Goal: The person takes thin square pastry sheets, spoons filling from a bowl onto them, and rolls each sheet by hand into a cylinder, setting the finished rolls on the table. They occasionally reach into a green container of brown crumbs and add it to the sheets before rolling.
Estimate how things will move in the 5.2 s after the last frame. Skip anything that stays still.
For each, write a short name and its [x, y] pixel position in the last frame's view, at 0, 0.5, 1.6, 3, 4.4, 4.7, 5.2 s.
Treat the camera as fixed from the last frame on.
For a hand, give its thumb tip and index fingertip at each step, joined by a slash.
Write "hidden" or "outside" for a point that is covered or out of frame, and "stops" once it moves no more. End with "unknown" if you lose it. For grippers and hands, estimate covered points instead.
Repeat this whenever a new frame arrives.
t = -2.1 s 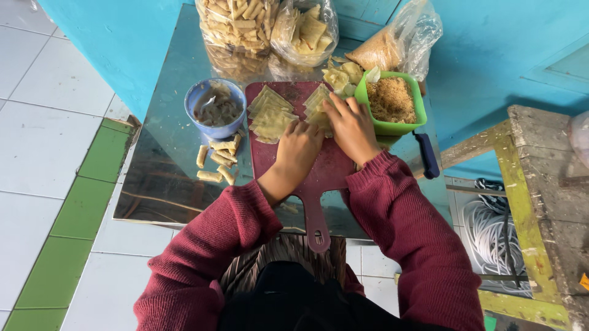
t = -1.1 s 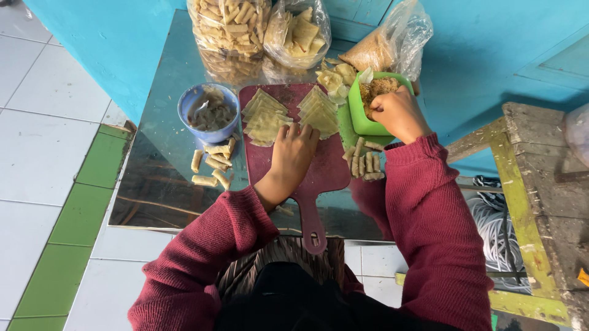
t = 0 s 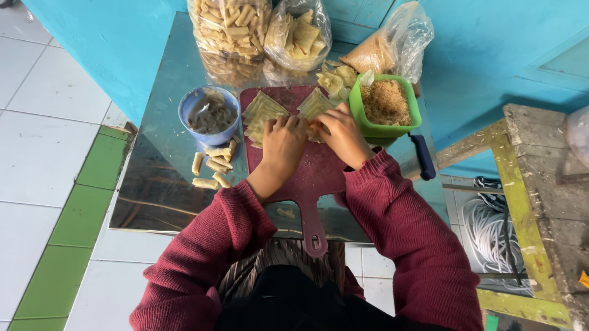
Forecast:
thin square pastry sheet: [259, 130] [259, 130] [259, 130] [261, 129] [273, 129] stops
left hand: [303, 132]/[303, 127] [310, 130]/[309, 124] [262, 123]/[271, 111] [270, 144]/[253, 134] [267, 135]/[265, 131] [274, 130]/[266, 120] [275, 135]/[269, 131]
right hand: [317, 128]/[315, 121] [322, 125]/[325, 123] [371, 112]/[370, 108] [279, 132]/[276, 130] [297, 130]/[299, 127] [294, 131]/[299, 127] [292, 131]/[297, 126]

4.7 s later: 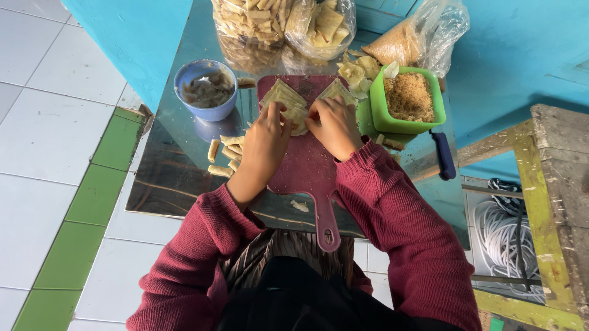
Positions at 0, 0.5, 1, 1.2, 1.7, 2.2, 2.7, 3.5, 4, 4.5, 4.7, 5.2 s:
left hand: [288, 120]/[281, 110] [289, 125]/[283, 121] [289, 128]/[288, 117] [288, 128]/[287, 117] [288, 128]/[283, 114] [288, 129]/[284, 112] [291, 129]/[287, 115] [283, 137]/[288, 128] [282, 119]/[276, 116] [285, 119]/[282, 116] [285, 121]/[283, 118] [286, 126]/[283, 120]
right hand: [309, 122]/[314, 118] [306, 122]/[312, 117] [300, 120]/[304, 111] [300, 126]/[303, 114] [298, 125]/[298, 115] [301, 125]/[299, 118] [303, 124]/[299, 120] [306, 130]/[299, 127] [298, 131]/[295, 124] [296, 120]/[296, 115] [295, 123]/[298, 120] [298, 125]/[297, 119]

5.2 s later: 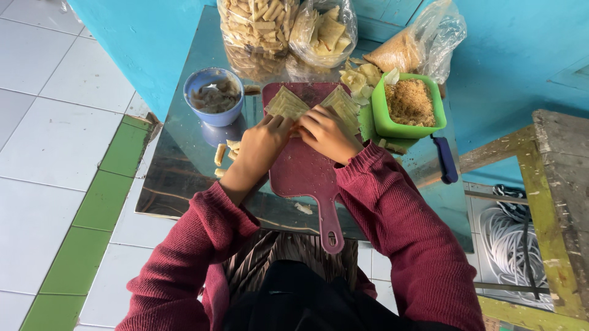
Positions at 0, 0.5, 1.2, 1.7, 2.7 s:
thin square pastry sheet: [294, 126] [293, 122] [293, 120] [290, 117] [289, 108]
left hand: [289, 132]/[287, 127] [288, 123]/[286, 122] [284, 125]/[285, 121] [279, 124]/[283, 120] [293, 139]/[295, 133]
right hand: [302, 131]/[301, 125] [303, 122]/[299, 115] [301, 124]/[299, 118] [302, 121]/[295, 114] [300, 116]/[290, 106]

